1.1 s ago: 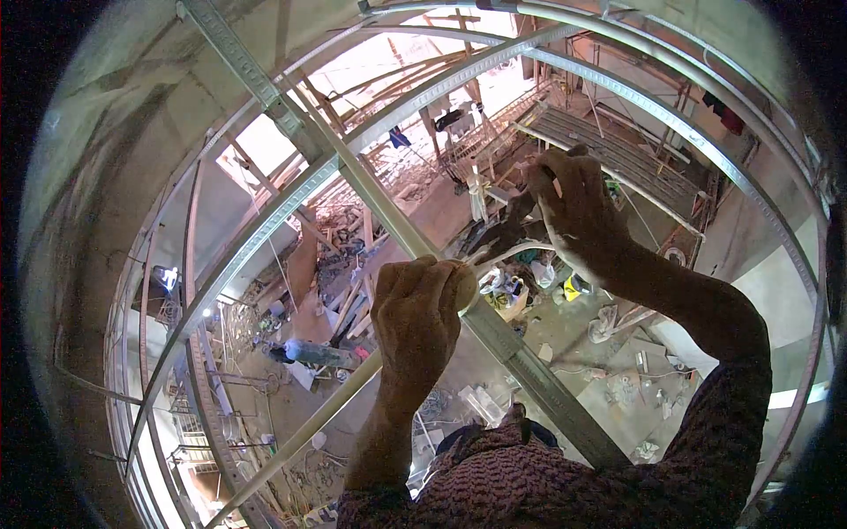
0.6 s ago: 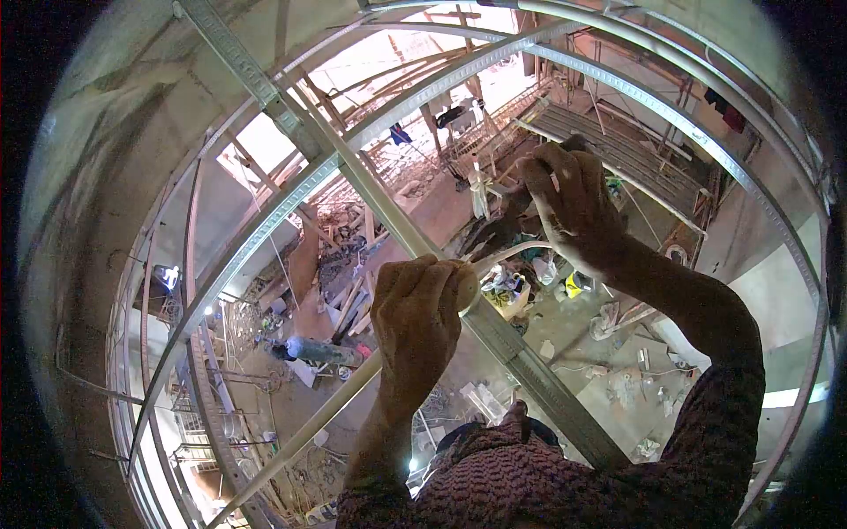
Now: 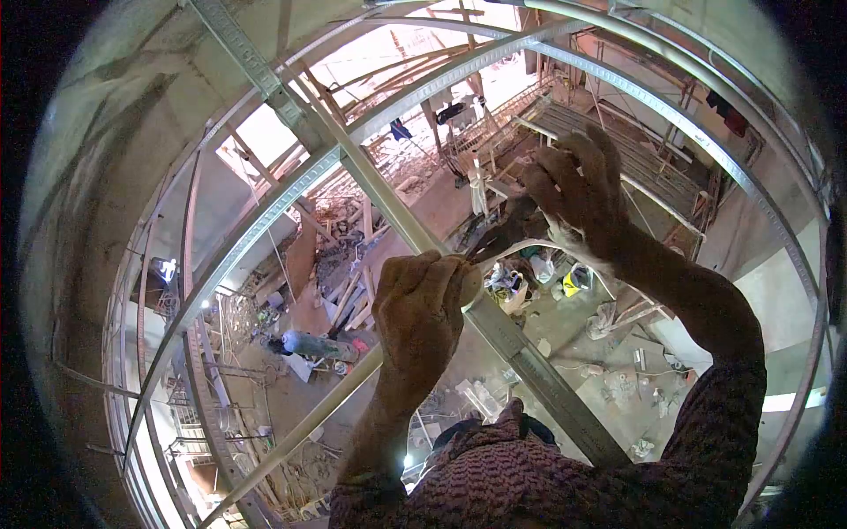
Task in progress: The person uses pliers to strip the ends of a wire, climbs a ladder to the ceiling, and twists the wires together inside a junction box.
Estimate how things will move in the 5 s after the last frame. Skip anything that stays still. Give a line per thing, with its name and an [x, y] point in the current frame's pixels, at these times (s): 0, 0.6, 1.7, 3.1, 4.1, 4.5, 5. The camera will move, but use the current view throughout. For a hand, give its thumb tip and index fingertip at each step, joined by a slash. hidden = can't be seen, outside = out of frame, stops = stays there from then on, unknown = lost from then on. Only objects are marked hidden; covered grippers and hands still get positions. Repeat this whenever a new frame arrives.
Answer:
dark metal pliers: [508, 231] [530, 247] [508, 233] [516, 230] [528, 227] [512, 236] [505, 233]
white electrical wire: [527, 243] [525, 258] [526, 245] [523, 254] [518, 266] [522, 253] [522, 243]
right hand: [541, 195]/[531, 164] [583, 259]/[576, 255] [550, 208]/[537, 176] [567, 215]/[536, 190] [573, 214]/[551, 189] [545, 207]/[537, 186] [531, 207]/[518, 171]

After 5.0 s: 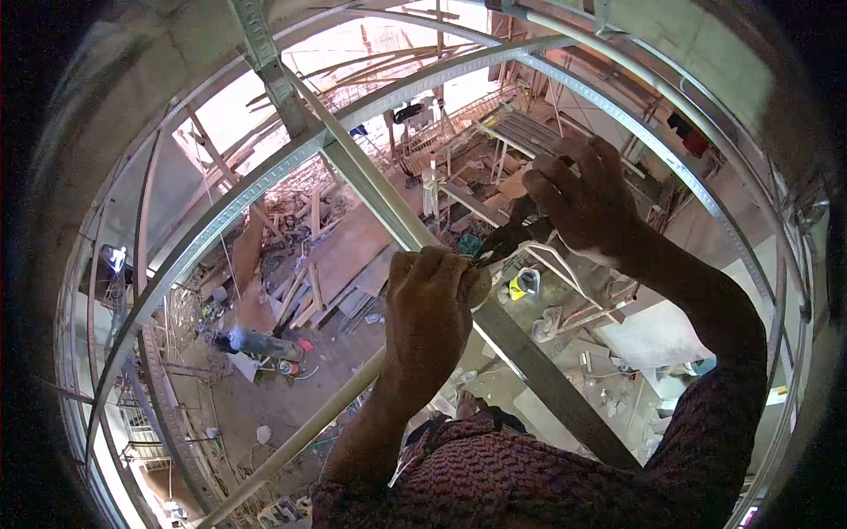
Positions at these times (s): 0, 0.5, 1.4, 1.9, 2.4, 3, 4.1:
dark metal pliers: [511, 234] [511, 232] [509, 235] [506, 232] [506, 234] [506, 234] [530, 239]
right hand: [535, 211]/[532, 177] [537, 211]/[532, 176] [548, 212]/[548, 180] [549, 213]/[547, 183] [554, 213]/[545, 180] [549, 214]/[547, 184] [559, 278]/[561, 264]

